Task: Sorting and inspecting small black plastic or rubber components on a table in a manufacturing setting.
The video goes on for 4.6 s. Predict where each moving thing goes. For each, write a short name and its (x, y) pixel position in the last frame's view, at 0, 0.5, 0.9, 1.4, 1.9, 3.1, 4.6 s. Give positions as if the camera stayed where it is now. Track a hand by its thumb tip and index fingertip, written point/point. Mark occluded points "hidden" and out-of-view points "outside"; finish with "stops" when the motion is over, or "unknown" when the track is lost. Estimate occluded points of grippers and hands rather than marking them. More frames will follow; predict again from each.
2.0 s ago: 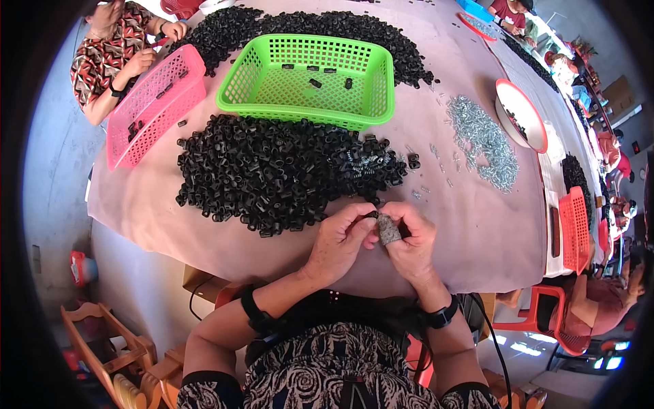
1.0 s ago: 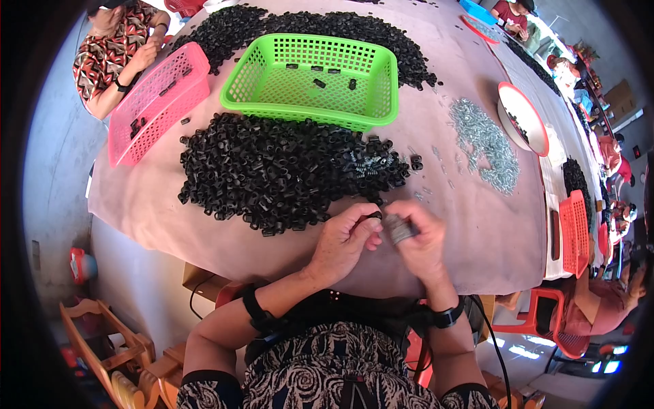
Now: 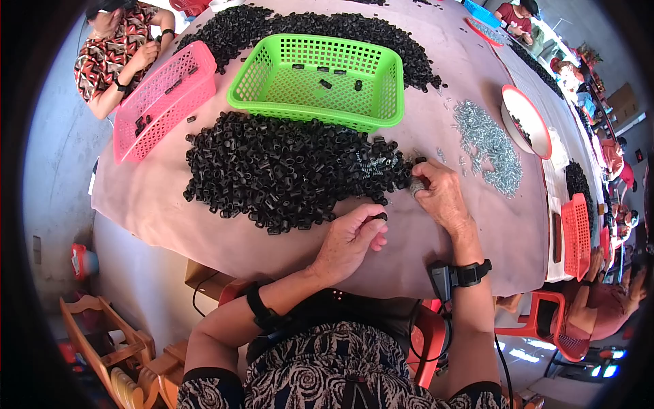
small black plastic clip: (380, 217) (384, 216) (382, 216) (382, 214) (379, 212) (387, 234) (268, 89)
left hand: (379, 223)/(386, 216) (379, 220)/(386, 214) (380, 223)/(387, 215) (381, 221)/(386, 213) (377, 219)/(383, 209) (388, 243)/(396, 229) (386, 241)/(395, 226)
right hand: (423, 185)/(419, 173) (398, 218)/(393, 212) (395, 221)/(391, 212) (391, 217)/(391, 210) (389, 217)/(386, 209) (389, 234)/(369, 228) (424, 168)/(430, 164)

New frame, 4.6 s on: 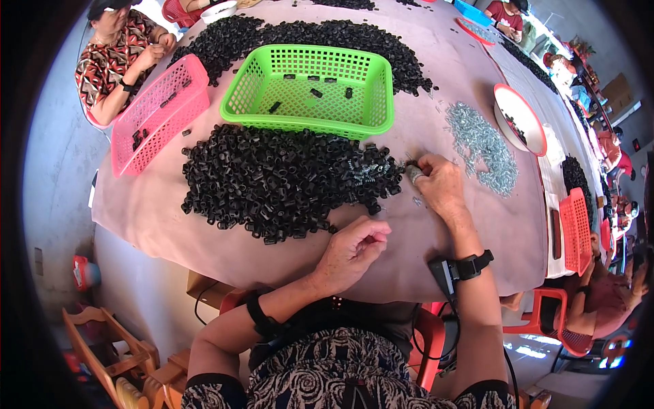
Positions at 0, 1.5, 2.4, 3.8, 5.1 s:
small black plastic clip: (412, 167) (378, 224) (373, 218) stops
left hand: (381, 247)/(389, 232) (376, 234)/(376, 219) (373, 226)/(376, 218) (372, 224)/(374, 218) (376, 228)/(376, 218)
right hand: (418, 172)/(424, 168) (385, 221)/(377, 223) (416, 191)/(412, 183) (389, 225)/(380, 207) (416, 180)/(409, 169)

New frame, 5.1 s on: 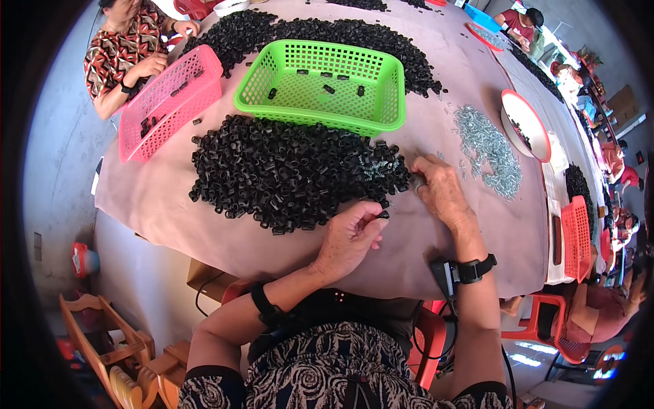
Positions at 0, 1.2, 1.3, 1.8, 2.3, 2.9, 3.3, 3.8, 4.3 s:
small black plastic clip: (383, 215) (386, 214) (386, 215) (384, 216) (386, 214) (393, 228) (394, 231) (394, 240) (391, 233)
left hand: (384, 224)/(384, 215) (383, 223)/(384, 216) (384, 224)/(385, 216) (381, 225)/(385, 216) (381, 223)/(385, 216) (386, 234)/(391, 225) (387, 237)/(394, 227) (391, 246)/(399, 234) (387, 238)/(396, 224)
right hand: (424, 180)/(418, 169) (398, 220)/(390, 205) (400, 221)/(391, 206) (400, 224)/(392, 209) (403, 224)/(393, 208) (402, 228)/(402, 219) (403, 229)/(389, 230) (398, 236)/(374, 240) (402, 224)/(389, 245)

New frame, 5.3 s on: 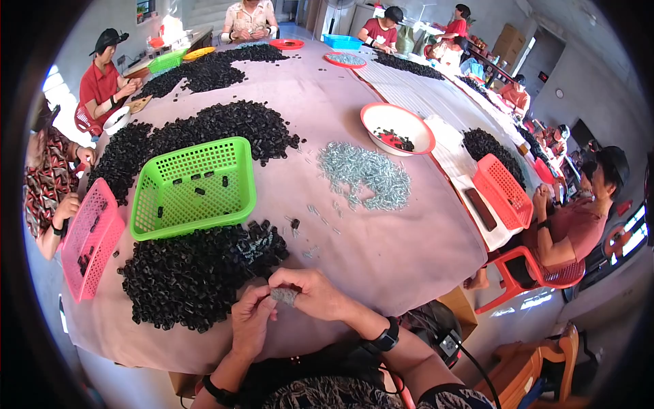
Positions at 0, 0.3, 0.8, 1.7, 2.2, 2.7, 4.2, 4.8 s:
small black plastic clip: (269, 293) (279, 295) (276, 293) (281, 293) (281, 301) (283, 310) (161, 194) (161, 194)
left hand: (273, 300)/(277, 290) (277, 300)/(281, 292) (273, 298)/(277, 291) (277, 300)/(279, 291) (279, 308)/(282, 298) (281, 317)/(285, 307) (295, 305)/(293, 295) (295, 305)/(293, 294)
right hand: (277, 298)/(278, 292) (291, 298)/(286, 292) (281, 298)/(283, 291) (286, 294)/(283, 292) (276, 302)/(261, 303) (277, 307)/(264, 311) (303, 228)/(298, 219) (306, 233)/(303, 225)

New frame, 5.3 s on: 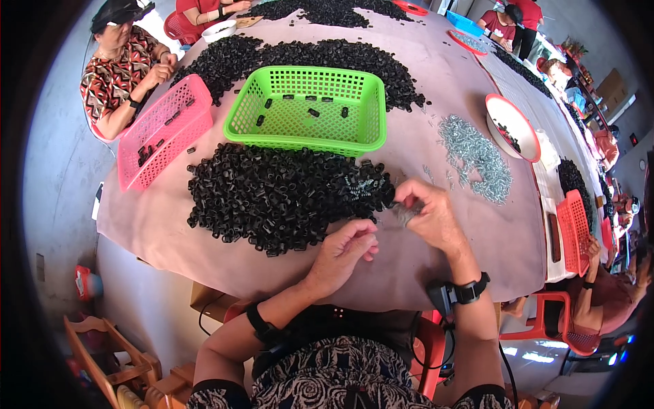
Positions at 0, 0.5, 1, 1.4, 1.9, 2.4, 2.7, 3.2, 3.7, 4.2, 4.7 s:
small black plastic clip: (396, 203) (372, 232) (363, 231) (366, 231) (368, 232) (368, 228) (369, 228) (368, 226) (363, 227) stops
left hand: (369, 239)/(377, 233) (365, 235)/(378, 240) (365, 236)/(373, 228) (367, 237)/(373, 229) (368, 236)/(373, 230) (367, 234)/(373, 226) (367, 234)/(372, 224) (365, 232)/(372, 224) (362, 231)/(367, 225) stops
right hand: (404, 209)/(404, 200) (381, 240)/(379, 223) (419, 197)/(412, 188) (415, 199)/(410, 192) (416, 196)/(411, 192) (394, 217)/(391, 209) (382, 232)/(374, 221) (380, 234)/(376, 220) (377, 239)/(370, 220) (394, 211)/(378, 192) (427, 199)/(422, 189)

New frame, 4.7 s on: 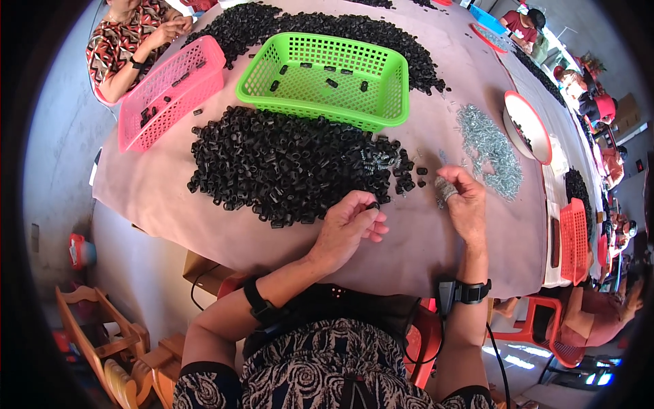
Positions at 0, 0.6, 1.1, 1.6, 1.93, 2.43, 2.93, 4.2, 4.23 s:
small black plastic clip: (373, 206) (375, 207) (377, 206) (379, 209) (382, 210) (385, 208) (386, 212) (387, 218) (388, 219)
left hand: (373, 210)/(378, 203) (375, 211)/(380, 205) (376, 212)/(381, 206) (378, 214)/(383, 207) (382, 213)/(386, 207) (381, 214)/(387, 208) (381, 219)/(388, 212) (382, 226)/(389, 217) (384, 227)/(390, 217)
right hand: (442, 185)/(439, 174) (432, 195)/(427, 186) (427, 194)/(422, 186) (432, 204)/(426, 194) (436, 208)/(429, 196) (402, 212)/(393, 199) (404, 219)/(391, 204) (406, 225)/(394, 215) (405, 225)/(395, 216)

